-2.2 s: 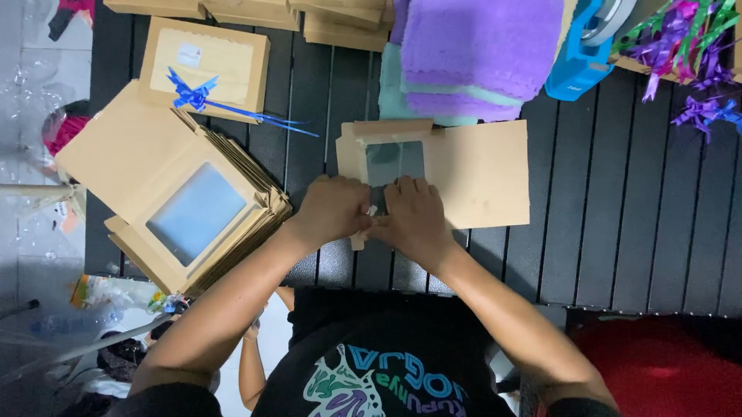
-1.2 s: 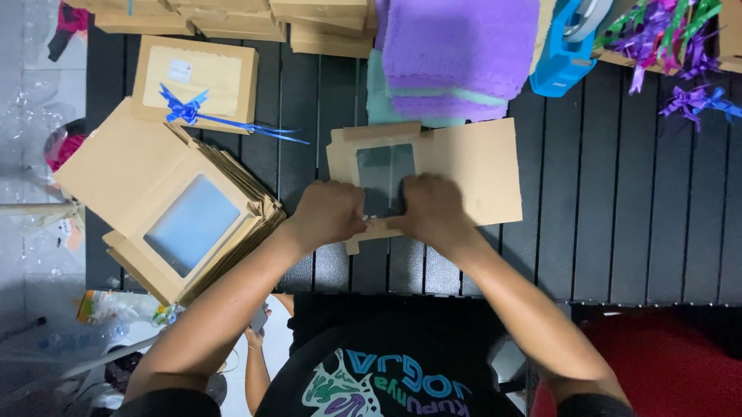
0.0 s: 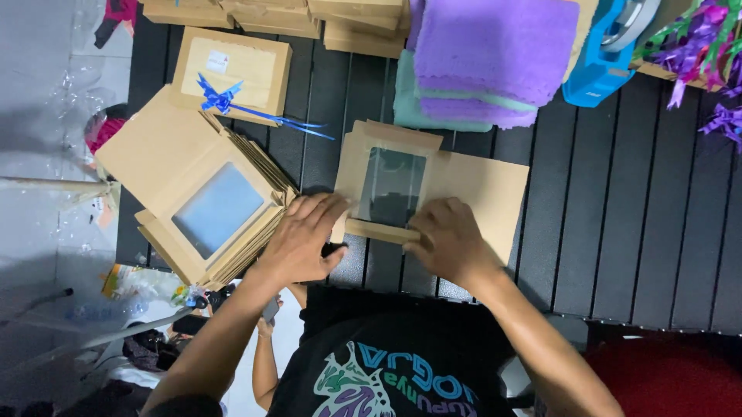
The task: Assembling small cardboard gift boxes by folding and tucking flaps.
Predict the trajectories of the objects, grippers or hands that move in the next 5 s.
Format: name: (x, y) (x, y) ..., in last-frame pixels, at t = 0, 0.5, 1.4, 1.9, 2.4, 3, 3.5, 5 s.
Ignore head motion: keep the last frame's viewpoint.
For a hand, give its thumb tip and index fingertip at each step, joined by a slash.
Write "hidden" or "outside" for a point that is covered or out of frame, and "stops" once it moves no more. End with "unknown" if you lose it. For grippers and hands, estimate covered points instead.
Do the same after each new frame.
brown cardboard box blank with clear window: (430, 199) (444, 189) (443, 188) (439, 189) (444, 189) (445, 189) (443, 189) (450, 191)
left hand: (345, 249)/(347, 203) (359, 233)/(356, 228) (353, 231)/(354, 212) (414, 229)/(419, 224) (432, 226)/(428, 220) (433, 227)/(429, 219) (428, 226)/(427, 218) (403, 224)/(402, 201)
right hand: (405, 246)/(413, 224) (434, 228)/(437, 231) (435, 224)/(436, 222) (442, 248)/(454, 233) (444, 235)/(464, 239) (441, 237)/(458, 232) (454, 226)/(463, 228) (401, 237)/(432, 216)

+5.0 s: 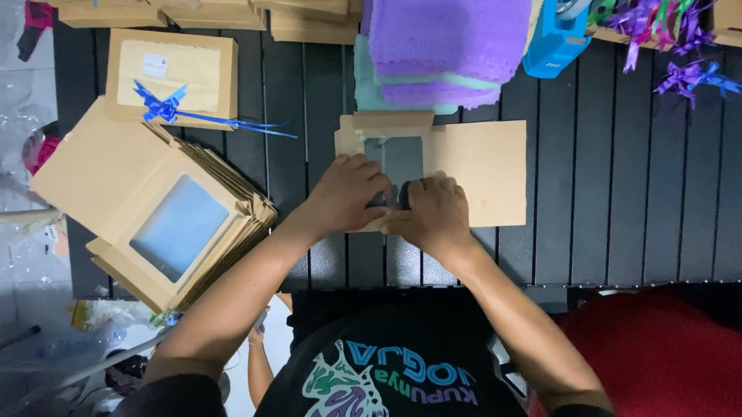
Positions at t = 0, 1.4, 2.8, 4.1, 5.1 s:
left hand: (387, 212)/(384, 189) (381, 216)/(381, 195) (365, 214)/(359, 190) (361, 218)/(361, 186) (365, 224)/(361, 193)
right hand: (386, 226)/(416, 201) (365, 233)/(402, 203) (345, 229)/(381, 211) (384, 217)/(406, 221) (375, 210)/(404, 214)

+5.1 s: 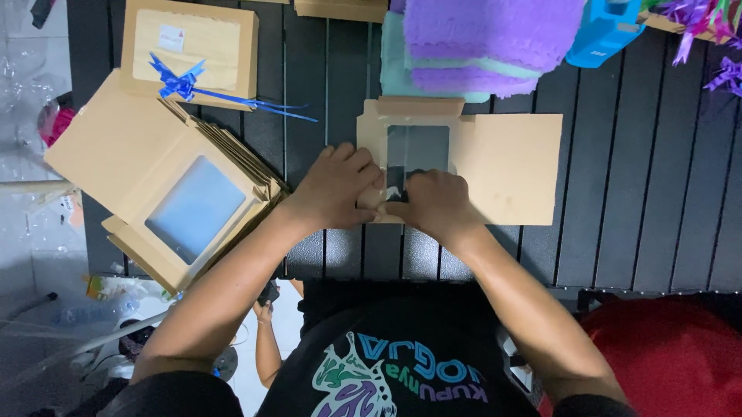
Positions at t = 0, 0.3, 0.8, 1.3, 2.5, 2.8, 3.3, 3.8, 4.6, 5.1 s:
left hand: (378, 216)/(376, 184) (378, 215)/(377, 183) (380, 212)/(374, 185) (380, 207)/(373, 183) (380, 210)/(375, 183) (378, 212)/(371, 184) (379, 203)/(372, 184) stops
right hand: (390, 202)/(419, 208) (420, 201)/(448, 209) (422, 208)/(458, 215) (429, 209)/(458, 207) (390, 205)/(424, 199) (443, 206)/(474, 214) (401, 209)/(431, 209) (376, 222)/(405, 213) (386, 218)/(420, 211) (426, 208)/(453, 208)

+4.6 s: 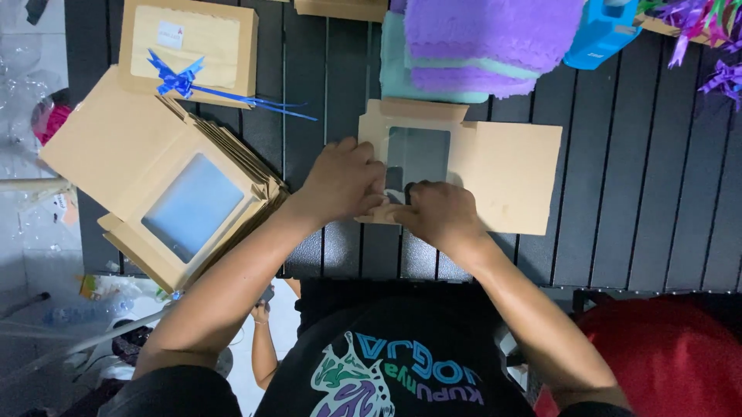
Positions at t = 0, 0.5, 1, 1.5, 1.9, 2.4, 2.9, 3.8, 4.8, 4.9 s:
left hand: (380, 199)/(373, 183) (385, 201)/(373, 189) (389, 208)/(377, 178) (390, 212)/(378, 181) (377, 228)/(375, 194) (376, 214)/(372, 196) (380, 210)/(370, 188) (378, 213)/(375, 186) (383, 210)/(375, 185) (385, 210)/(375, 185)
right hand: (389, 217)/(422, 210) (428, 207)/(455, 208) (462, 207)/(480, 209) (449, 203)/(470, 203) (449, 207)/(468, 209) (390, 218)/(411, 219) (378, 225)/(408, 220) (417, 224)/(439, 221) (451, 211)/(478, 217) (468, 212)/(487, 216)

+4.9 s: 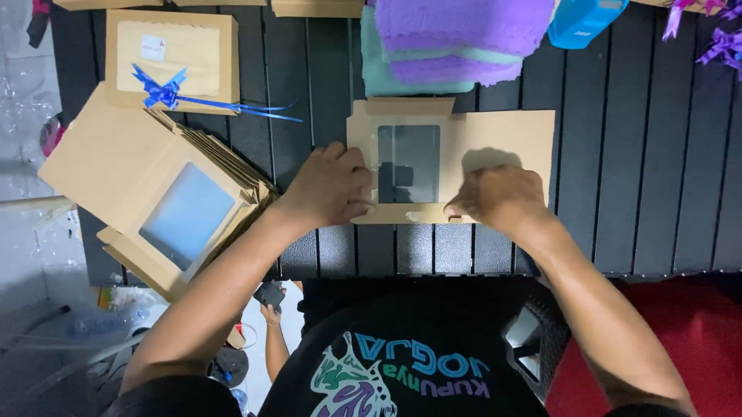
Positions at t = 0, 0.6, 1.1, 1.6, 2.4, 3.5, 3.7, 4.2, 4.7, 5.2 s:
left hand: (374, 207)/(363, 183) (366, 209)/(361, 183) (443, 210)/(434, 201) (450, 213)/(435, 200) (446, 259)/(445, 229) (397, 258)/(381, 223) (399, 255)/(383, 223) (401, 247)/(388, 217) (401, 242)/(388, 216) (404, 225)/(402, 212)
right hand: (459, 203)/(479, 206) (411, 210)/(426, 196) (453, 222)/(480, 230) (456, 220)/(477, 234) (461, 221)/(475, 234) (413, 209)/(444, 210) (385, 206)/(419, 203) (413, 211)/(444, 203) (428, 210)/(447, 212) (464, 228)/(491, 228)

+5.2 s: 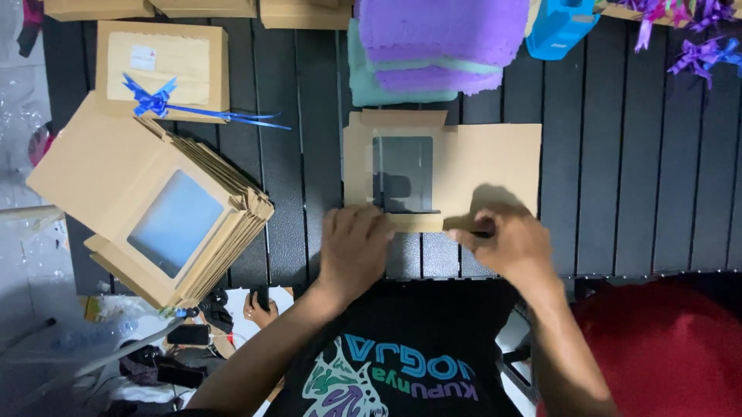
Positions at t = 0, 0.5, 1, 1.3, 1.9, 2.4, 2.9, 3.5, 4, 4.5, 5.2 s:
brown cardboard box blank with clear window: (442, 176) (441, 175) (442, 176) (443, 187) (472, 188) (373, 193) (377, 198) (383, 198) (383, 194) stops
left hand: (392, 228)/(390, 216) (441, 227)/(445, 208) (426, 205)/(425, 184) (417, 128)/(424, 105) (351, 207)/(349, 191) (402, 284)/(409, 269) (379, 248)/(369, 221) (369, 243)/(380, 229) (392, 231)/(385, 210) (393, 227)/(387, 206) (391, 229)/(417, 235)
right hand: (451, 230)/(478, 231) (452, 227)/(471, 238) (462, 230)/(471, 240) (454, 242)/(473, 248) (468, 287)/(498, 237) (467, 194)/(480, 150) (430, 273)/(432, 250) (437, 250)/(435, 250) (425, 241)/(428, 239) (401, 271)/(407, 248) (441, 264)/(460, 240)

